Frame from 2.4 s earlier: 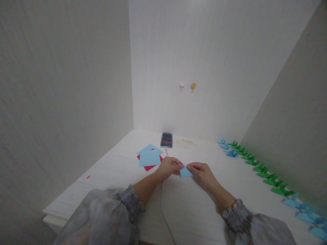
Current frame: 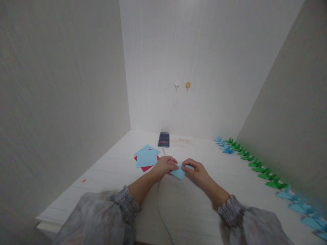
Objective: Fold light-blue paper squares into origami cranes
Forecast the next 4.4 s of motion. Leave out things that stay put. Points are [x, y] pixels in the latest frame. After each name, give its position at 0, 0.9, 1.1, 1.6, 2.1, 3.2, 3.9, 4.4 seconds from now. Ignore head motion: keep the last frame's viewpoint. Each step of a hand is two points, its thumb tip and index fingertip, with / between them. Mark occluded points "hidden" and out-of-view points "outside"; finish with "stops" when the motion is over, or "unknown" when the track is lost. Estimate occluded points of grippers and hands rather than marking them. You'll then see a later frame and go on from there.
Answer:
light-blue folded paper: [179, 172] [181, 161] [181, 161] [183, 161] [182, 161] [185, 163] [183, 167] [184, 168]
left hand: [180, 168]/[177, 164] [180, 165]/[178, 160] [181, 167]/[179, 161] [182, 169]/[181, 161] [182, 170]/[178, 162] [182, 170]/[175, 160] [178, 172]/[179, 168] [180, 181]/[180, 178]
right hand: [183, 168]/[183, 168] [185, 165]/[183, 164] [185, 164]/[183, 164] [185, 162]/[185, 165] [184, 163]/[185, 165] [185, 163]/[192, 159] [183, 167]/[187, 161] [185, 169]/[186, 165]

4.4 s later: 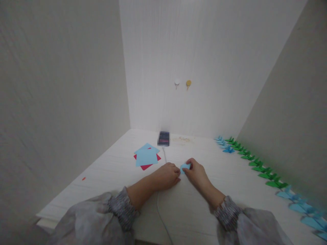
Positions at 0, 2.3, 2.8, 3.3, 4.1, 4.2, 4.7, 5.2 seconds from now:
light-blue folded paper: [184, 168] [181, 171] [181, 172] [183, 176] [181, 168] stops
right hand: [186, 169]/[186, 165] [189, 178]/[182, 174] [188, 176]/[183, 175] [185, 173]/[183, 170] [185, 169]/[179, 164] stops

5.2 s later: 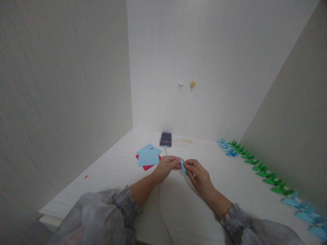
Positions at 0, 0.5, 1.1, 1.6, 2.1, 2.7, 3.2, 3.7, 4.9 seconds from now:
light-blue folded paper: [183, 167] [183, 167] [183, 168] [184, 172] [185, 171] [183, 160] [187, 164] [186, 162] [184, 165]
left hand: [182, 160]/[185, 161] [181, 161]/[185, 161] [182, 161]/[184, 163] [181, 162]/[184, 166] [183, 162]/[183, 164] [177, 154]/[176, 155] [184, 166]/[181, 158] [184, 165]/[183, 158] [183, 165]/[181, 162]
right hand: [188, 170]/[181, 165] [187, 171]/[181, 165] [187, 171]/[181, 165] [185, 165]/[184, 167] [187, 165]/[184, 169] [186, 162]/[190, 157] [189, 164]/[195, 154] [187, 163]/[193, 155] [187, 166]/[185, 165]

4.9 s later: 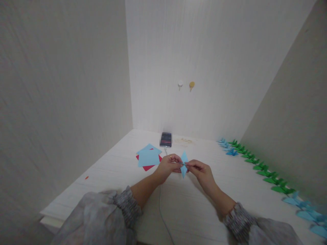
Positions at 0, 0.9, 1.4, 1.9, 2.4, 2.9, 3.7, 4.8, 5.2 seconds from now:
light-blue folded paper: [184, 165] [184, 164] [184, 165] [184, 167] [185, 167] [184, 167] [183, 171] [181, 171] [182, 176]
left hand: [184, 165]/[181, 162] [185, 166]/[179, 159] [185, 166]/[175, 157] [185, 165]/[175, 157] [186, 172]/[180, 160] [184, 164]/[183, 164] [182, 166]/[183, 166] [179, 170]/[183, 166] [185, 171]/[186, 173]
right hand: [188, 166]/[186, 165] [188, 165]/[186, 166] [188, 166]/[188, 173] [186, 167]/[187, 172] [187, 167]/[190, 174] [188, 165]/[190, 161] [185, 171]/[187, 171] [189, 177]/[183, 177] [186, 180]/[183, 184]

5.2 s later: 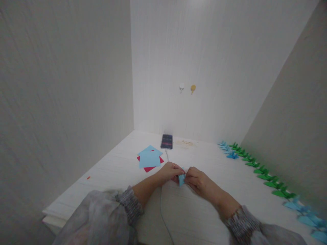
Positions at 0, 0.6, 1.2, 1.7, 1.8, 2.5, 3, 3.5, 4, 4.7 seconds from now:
light-blue folded paper: [181, 178] [182, 179] [184, 175] [182, 172] [182, 172] [185, 171] stops
left hand: [185, 173]/[186, 175] [186, 172]/[187, 178] [186, 181]/[189, 177] [185, 183]/[188, 170] [186, 179]/[187, 170] [185, 178]/[183, 166] [184, 175]/[184, 170] [183, 172]/[184, 166] [187, 170]/[185, 167] [185, 169]/[183, 167]
right hand: [186, 182]/[183, 186] [186, 184]/[184, 185] [188, 181]/[189, 183] [187, 175]/[190, 179] [188, 173]/[189, 177] [188, 172]/[185, 172] [187, 171]/[184, 171] [188, 171]/[183, 168] [190, 171]/[183, 167] [187, 168]/[184, 168]

